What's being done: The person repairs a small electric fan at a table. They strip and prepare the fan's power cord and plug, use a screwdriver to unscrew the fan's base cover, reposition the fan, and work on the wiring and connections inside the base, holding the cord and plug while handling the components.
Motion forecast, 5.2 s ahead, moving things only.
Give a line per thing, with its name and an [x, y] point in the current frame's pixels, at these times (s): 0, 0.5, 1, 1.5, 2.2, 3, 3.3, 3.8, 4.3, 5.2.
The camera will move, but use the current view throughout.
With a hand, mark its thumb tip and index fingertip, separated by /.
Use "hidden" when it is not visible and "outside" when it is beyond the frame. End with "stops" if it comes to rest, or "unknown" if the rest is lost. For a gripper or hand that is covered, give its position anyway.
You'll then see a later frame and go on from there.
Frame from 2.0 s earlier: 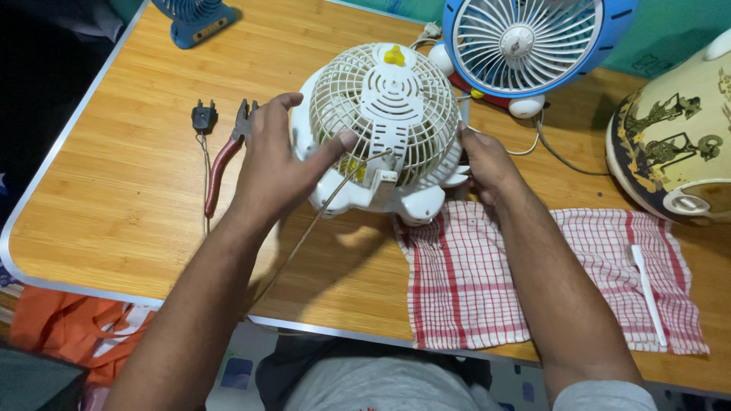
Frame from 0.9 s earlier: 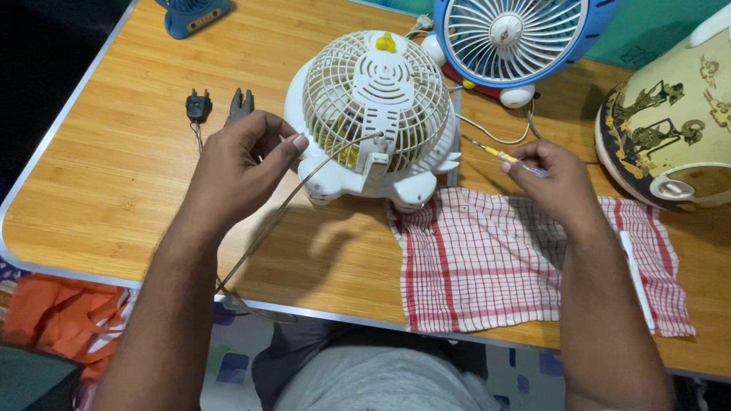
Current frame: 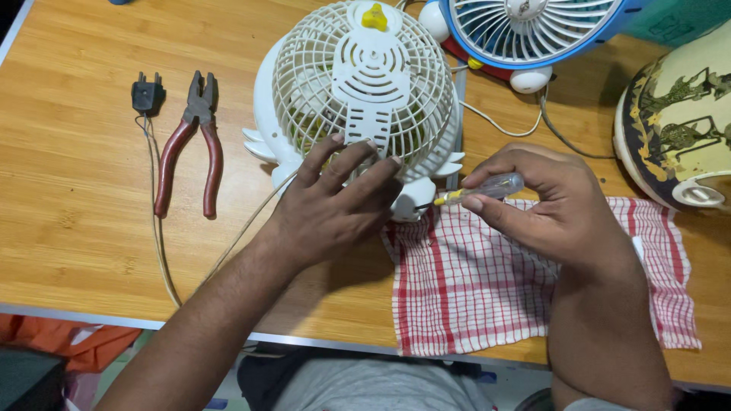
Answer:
white plastic fan: [359, 103] [353, 93] stops
clear and yellow screwdriver: [471, 193] [439, 168] [441, 165] [437, 173] [434, 169] [442, 162] [438, 163] [440, 160] [435, 166] [435, 166]
left hand: [383, 208]/[392, 183] [387, 194]/[395, 171] [417, 194]/[409, 164] [427, 198]/[424, 165] [430, 191]/[419, 162] [430, 187]/[417, 158] [427, 183]/[418, 158] [426, 186]/[412, 155] stops
right hand: [475, 206]/[474, 186] [428, 178]/[440, 136] [427, 182]/[429, 121] [443, 192]/[445, 158] [439, 179]/[433, 145] [445, 179]/[442, 160] [454, 171]/[447, 149] [444, 170]/[444, 138] [447, 179]/[441, 147] [440, 175]/[432, 141]

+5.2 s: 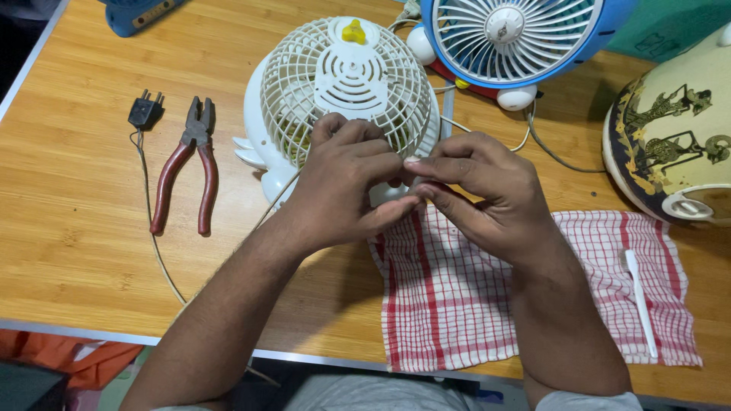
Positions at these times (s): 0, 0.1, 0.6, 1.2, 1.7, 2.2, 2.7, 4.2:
clear and yellow screwdriver: [416, 185] [417, 185] [418, 182] [421, 181] [420, 185] [432, 184] [441, 183] [494, 178]
left hand: [411, 203]/[397, 177] [410, 202]/[398, 180] [413, 205]/[403, 172] [407, 202]/[398, 179] [391, 197]/[403, 158] [385, 192]/[400, 170] [386, 197]/[398, 171] [386, 169]/[391, 153]
right hand: [421, 194]/[412, 161] [432, 194]/[415, 162] [434, 191]/[421, 151] [422, 196]/[418, 159] [423, 191]/[422, 155] [454, 190]/[449, 152] [463, 186]/[464, 144] [523, 167]/[544, 126]

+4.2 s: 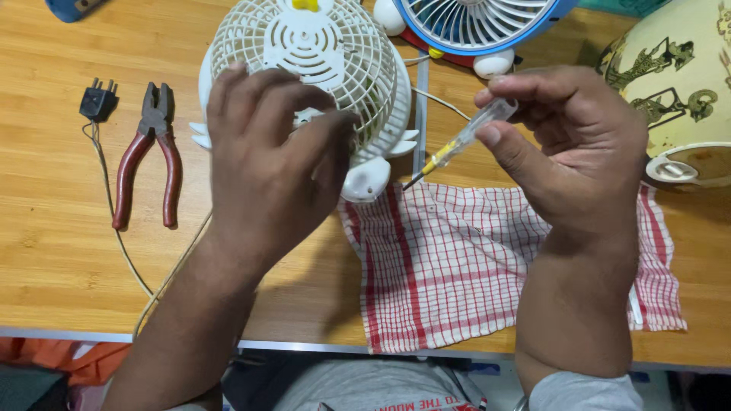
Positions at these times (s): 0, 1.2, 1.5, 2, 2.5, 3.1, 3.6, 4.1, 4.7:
white plastic fan: [306, 86] [297, 87] [295, 87] [292, 82] [291, 81] [291, 82] [269, 83] stops
clear and yellow screwdriver: [457, 144] [261, 142] [247, 149] [239, 157] [235, 154] [228, 162] [213, 166] stops
left hand: [346, 142]/[347, 123] [247, 203]/[233, 150] [243, 198]/[231, 149] [243, 199]/[231, 153] [243, 200]/[230, 153] [243, 199]/[232, 153] [243, 187]/[255, 171] [241, 184]/[252, 164] [239, 183]/[255, 163]
right hand: [486, 129]/[506, 83] [304, 143]/[322, 93] [275, 148]/[271, 109] [257, 161]/[243, 126] [228, 160]/[245, 128] [230, 167]/[225, 132] [248, 177]/[191, 139] [232, 160]/[216, 128] [254, 169]/[193, 133]

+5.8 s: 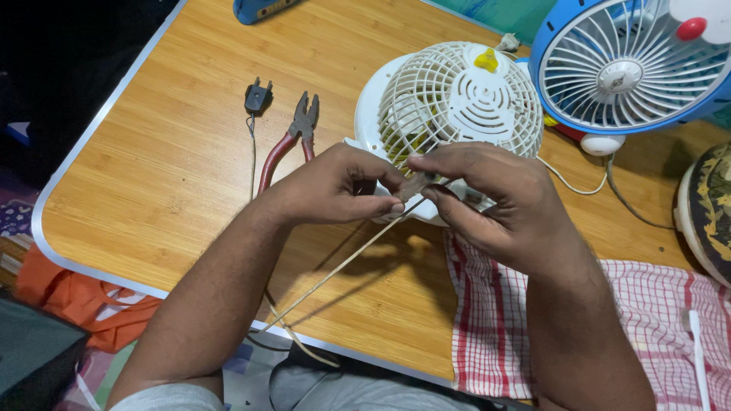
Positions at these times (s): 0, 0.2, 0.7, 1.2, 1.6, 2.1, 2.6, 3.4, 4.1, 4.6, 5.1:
right hand: [432, 195]/[421, 159] [427, 191]/[416, 163] [424, 196]/[424, 171] [423, 203]/[415, 171] [420, 204]/[413, 170] [412, 202]/[408, 173] [422, 194]/[411, 168] [429, 200]/[403, 167] [423, 199]/[408, 155] [427, 207]/[409, 154] [413, 193]/[418, 159]

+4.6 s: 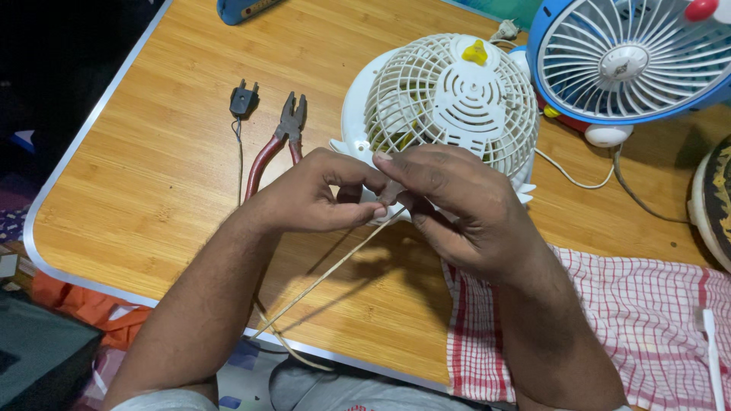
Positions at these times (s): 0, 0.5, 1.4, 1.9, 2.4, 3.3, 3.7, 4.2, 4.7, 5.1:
clear and yellow screwdriver: [389, 193] [388, 183] [388, 189] [388, 193] [387, 191] [385, 197] [400, 191] [411, 179] [422, 172] [510, 151]
small metal screw: hidden hidden hidden hidden hidden hidden hidden hidden [380, 192] [397, 177]
left hand: [379, 215]/[387, 197] [383, 217]/[379, 194] [377, 214]/[386, 192] [379, 209]/[388, 196] [376, 208]/[390, 186] [380, 217]/[381, 196] [355, 195]/[371, 171] [362, 214]/[377, 186] [366, 208]/[377, 195] [381, 191]/[388, 178]
right hand: [413, 212]/[388, 158] [397, 198]/[399, 162] [396, 196]/[397, 172] [397, 186]/[393, 161] [406, 195]/[385, 157] [414, 213]/[386, 173] [432, 204]/[413, 161] [440, 179]/[445, 146] [451, 171]/[462, 140] [561, 151]/[592, 118]

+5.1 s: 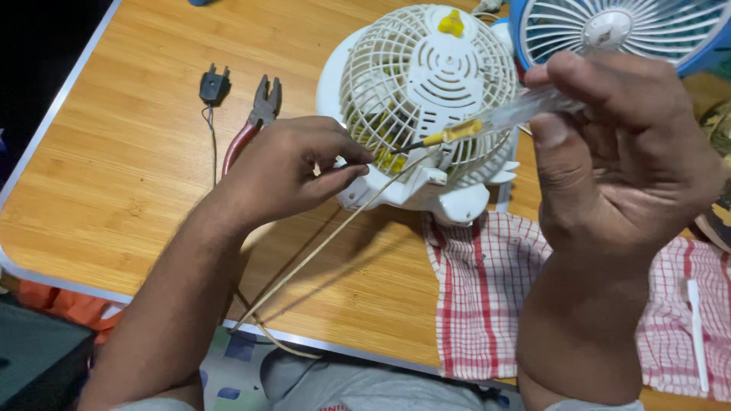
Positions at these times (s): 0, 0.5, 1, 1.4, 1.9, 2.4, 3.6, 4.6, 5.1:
white plastic fan: [420, 108] [420, 108] [420, 108] [420, 108] [422, 107] [424, 105] [451, 88] [430, 107] [427, 108]
clear and yellow screwdriver: [485, 122] [641, 182] [678, 247] [642, 223] [582, 153] [568, 170] [554, 202] [546, 203] [539, 169]
small metal screw: [375, 158] [451, 208] [508, 246] [490, 254] [468, 264] stops
left hand: [360, 173]/[366, 159] [474, 259]/[483, 253] [487, 253]/[495, 243] [493, 183]/[494, 149] [427, 183]/[428, 94] [410, 183]/[377, 63] [394, 173]/[426, 36] [369, 131]/[381, 30] [418, 136]/[433, 95]
right hand: [537, 119]/[568, 82] [713, 178]/outside outside [689, 220]/[716, 194] [613, 141]/[630, 113] [593, 125]/[573, 108] [525, 149]/[534, 104] [532, 137]/[525, 133] [554, 157]/[575, 128]

